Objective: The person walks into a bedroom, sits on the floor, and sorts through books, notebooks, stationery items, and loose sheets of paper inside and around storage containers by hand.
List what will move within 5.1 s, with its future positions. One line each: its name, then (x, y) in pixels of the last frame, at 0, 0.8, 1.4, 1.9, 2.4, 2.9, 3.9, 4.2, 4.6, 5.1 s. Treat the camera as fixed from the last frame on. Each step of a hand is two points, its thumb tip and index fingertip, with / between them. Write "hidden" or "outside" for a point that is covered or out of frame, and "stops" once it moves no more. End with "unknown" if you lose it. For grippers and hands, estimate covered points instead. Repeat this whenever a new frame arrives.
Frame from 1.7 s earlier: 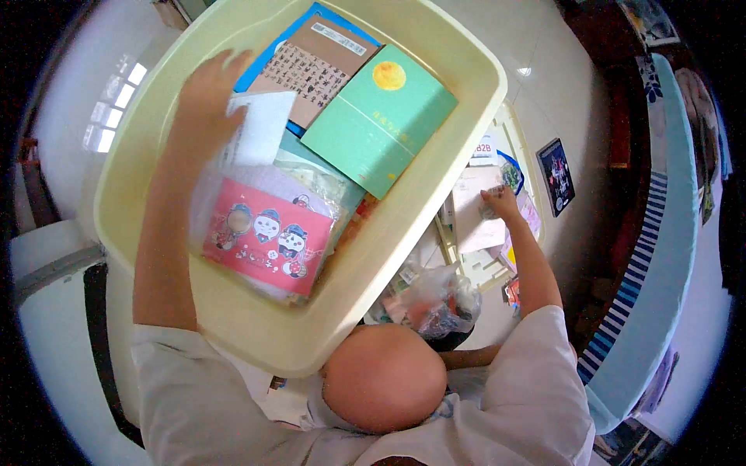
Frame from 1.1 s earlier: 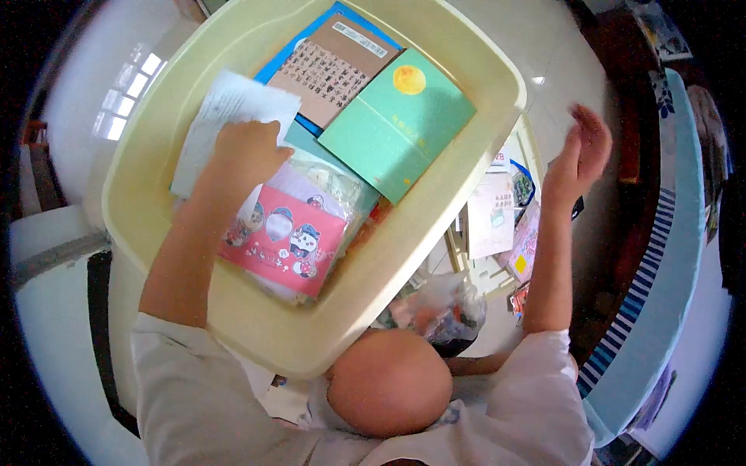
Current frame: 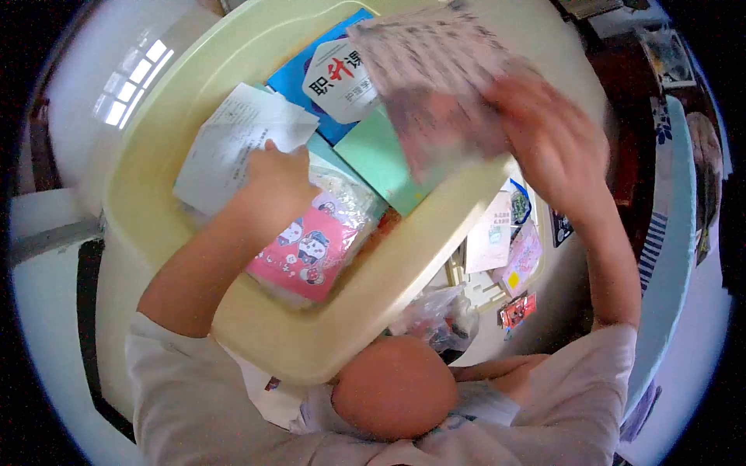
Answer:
brown calligraphy notebook: (437, 87) (486, 236) (484, 245) stops
white printed sheet: (239, 146) (257, 149) (265, 176) (262, 168) (266, 160) (256, 159) (250, 186) stops
pink and lilac cartoon stationery pack: (312, 235) (312, 235) (312, 235) (300, 236) (319, 206) (499, 131) (517, 309) (510, 321) stops
plastic-wrapped ink drawing pack: hidden hidden hidden hidden hidden (349, 166) (344, 158) (364, 147) (347, 132) (396, 121)
left hand: (312, 188)/(299, 147) (310, 187)/(295, 156) (274, 113)/(259, 83) (296, 147)/(289, 110) (292, 104)/(270, 91) (255, 79)/(231, 70) (292, 106)/(284, 81) (298, 95)/(300, 66) (282, 75)/(284, 49) (321, 164)/(332, 132)
right hand: (506, 133)/(502, 116) (493, 280)/(483, 267) (420, 198)/(411, 173) (319, 219)/(337, 175) (359, 184)/(364, 160) (592, 132)/(577, 117) (543, 290)/(547, 283) (554, 249)/(560, 230) (408, 148)/(414, 97) (420, 108)/(417, 78)

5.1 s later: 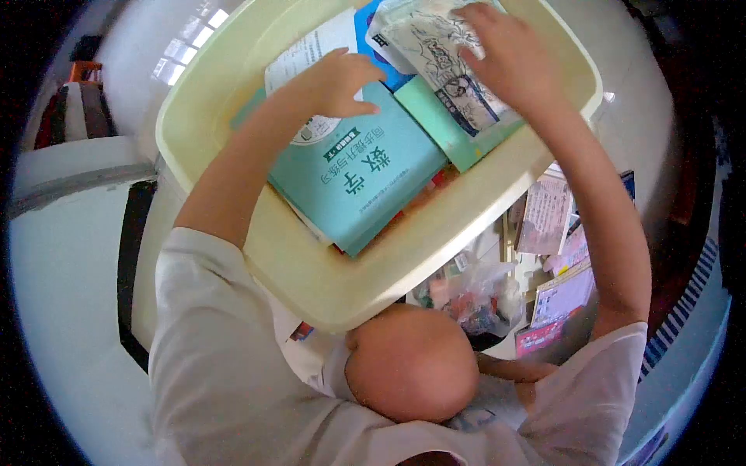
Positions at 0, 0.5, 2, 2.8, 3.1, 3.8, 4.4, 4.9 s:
white printed sheet: (305, 58) (305, 58) (170, 116) (198, 108) (196, 107) hidden hidden (174, 122)
plastic-wrapped ink drawing pack: (449, 64) (465, 65) (468, 73) stops
teal math workbooks: (347, 163) (350, 168) (262, 207) (314, 174) (299, 186) (272, 206) (269, 207) (269, 201)
stack of printed exam papers: hidden hidden (392, 150) (392, 150) (392, 150) (357, 171) (355, 172) (555, 149)
bunch of handwritten notes with printed clipping: hidden hidden (312, 127) (326, 99) (323, 107) (309, 118) (306, 111) (550, 66)
left hand: (370, 108)/(383, 77) (393, 129)/(388, 100) (251, 228)/(232, 191) (317, 130)/(327, 120) (294, 158)/(297, 144) (244, 187)/(252, 174) (252, 194)/(258, 175) (268, 170)/(270, 161)
right hand: (472, 46)/(466, 15) (469, 107)/(464, 91) (342, 103)/(347, 91) (361, 104)/(366, 99) (352, 113)/(360, 97) (365, 135)/(372, 113) (344, 136)/(346, 116) (649, 137)/(636, 118)

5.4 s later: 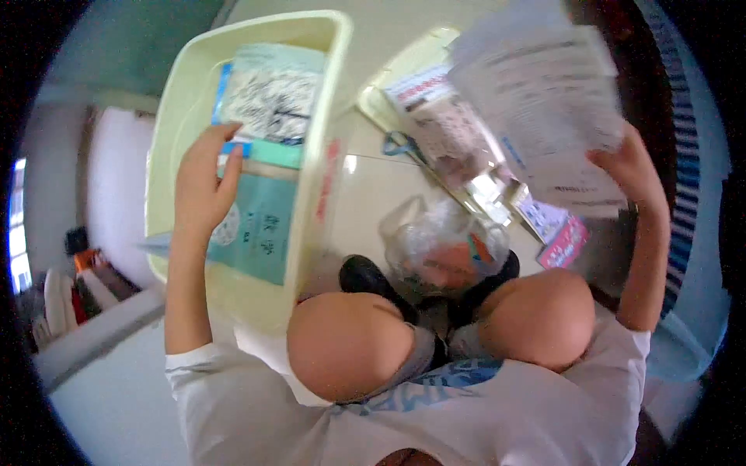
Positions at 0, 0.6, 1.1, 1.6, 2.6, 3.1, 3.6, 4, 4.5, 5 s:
stack of printed exam papers: (548, 128) (549, 156) (464, 130) (463, 121) (459, 129) (467, 135) stops
bunch of handwritten notes with printed clipping: (525, 70) (535, 187) (461, 168) (475, 169) (489, 178) (557, 167) (562, 175) stops
blank white sheets: hidden hidden hidden hidden (470, 130) (470, 130) (477, 173) (511, 172) stops
left hand: (237, 150)/(237, 128) (498, 187)/(492, 175) (439, 184)/(433, 179) (426, 167)/(432, 170) (447, 176)/(437, 166) (428, 171)/(413, 153) (469, 202)/(467, 173) (495, 205)/(487, 166) (508, 205)/(494, 169) (507, 188)/(505, 178)
right hand: (595, 152)/(592, 117) (564, 123)/(561, 103) (497, 184)/(499, 173) (508, 183)/(510, 173) (519, 189)/(520, 177) (574, 187)/(579, 182) (509, 199)/(513, 190) (537, 194)/(533, 182) (511, 204)/(497, 193) (511, 206)/(502, 195)

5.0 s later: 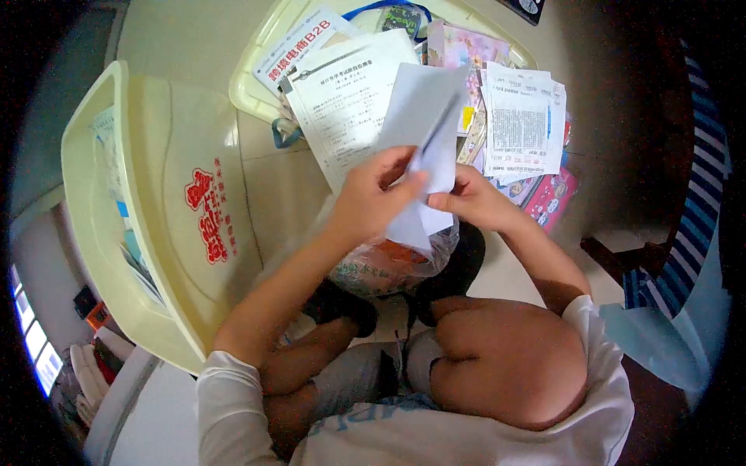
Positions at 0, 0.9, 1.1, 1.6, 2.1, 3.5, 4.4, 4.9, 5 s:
blank white sheets: (422, 146) (419, 133) (409, 131) (401, 120) (402, 138) (401, 136) (435, 194) (436, 187) (436, 186)
left hand: (419, 174)/(419, 154) (388, 156)/(385, 152) (343, 142)/(343, 142) (331, 141)/(328, 119) (349, 148)/(333, 132) (368, 165)/(361, 147) (369, 143)/(373, 130) (387, 159)/(386, 134) (374, 141)/(379, 123)
right hand: (428, 202)/(417, 182) (414, 210)/(455, 123) (457, 162)/(462, 134) (458, 149)/(466, 154) (423, 164)/(441, 164) (449, 165)/(462, 139) (463, 162)/(485, 132) (469, 182)/(466, 163) (470, 180)/(466, 161)

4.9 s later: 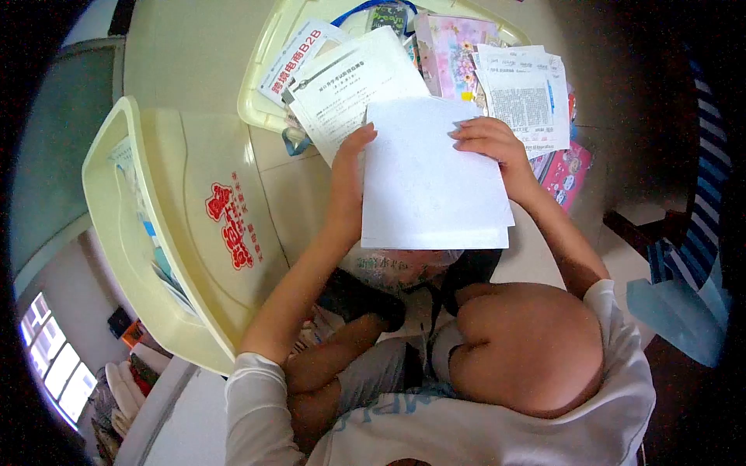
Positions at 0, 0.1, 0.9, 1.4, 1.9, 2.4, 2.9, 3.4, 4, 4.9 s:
blank white sheets: (434, 175) (433, 174) (433, 122) (500, 77) (442, 97) (363, 51) stops
folded white sheet with handwriting: hidden hidden (356, 156) (289, 94) (237, 156) (384, 166) (346, 160) (334, 167) (326, 181) (411, 132)
left hand: (380, 154)/(378, 130) (364, 138)/(369, 121) (338, 155)/(342, 133) (269, 129)/(289, 136) (267, 131)/(282, 130) (366, 161)/(395, 151) (356, 161)/(382, 154) (346, 146)/(370, 139) (344, 152)/(368, 146) (345, 146)/(346, 137)
right hand: (469, 166)/(462, 147) (470, 164)/(462, 146) (493, 152)/(496, 141) (527, 102)/(524, 95) (480, 98)/(470, 100) (449, 160)/(432, 150) (463, 164)/(454, 146) (429, 225)/(426, 208) (438, 219)/(436, 176) (453, 144)/(456, 106)

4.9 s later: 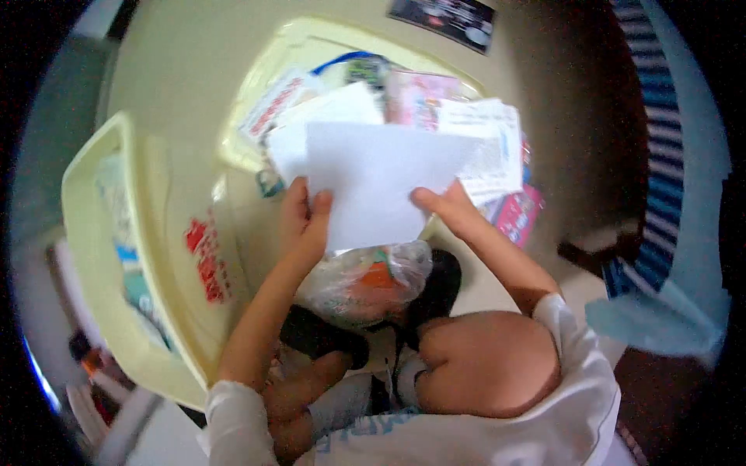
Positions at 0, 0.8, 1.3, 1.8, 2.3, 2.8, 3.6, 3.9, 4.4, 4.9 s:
bunch of handwritten notes with printed clipping: (490, 146) (490, 146) (490, 146) (501, 175) (481, 169) (477, 153) (473, 155) (486, 129) (426, 151) (403, 181)
blank white sheets: (326, 114) (342, 161) (338, 162) (340, 161) (339, 164) (335, 163) (322, 157) (265, 151) (225, 181) (362, 169)
folded white sheet with handwriting: (379, 181) (521, 209) (528, 251) (525, 239) stops
left hand: (321, 191)/(321, 183) (298, 193)/(270, 182) (315, 196)/(297, 188) (311, 200)/(296, 189) (311, 198)/(296, 191) (313, 200)/(297, 190) (303, 197)/(279, 191) (249, 187)/(244, 185) (251, 189)/(263, 182) (336, 209)/(318, 190)
right hand: (413, 191)/(417, 158) (527, 214)/(537, 212) (542, 251)/(554, 244) (511, 179)/(534, 175) (506, 194)/(508, 183) (509, 180)/(509, 167) (506, 177)/(504, 164) (516, 162)/(513, 152) (466, 159)/(460, 149) (400, 199)/(402, 180)

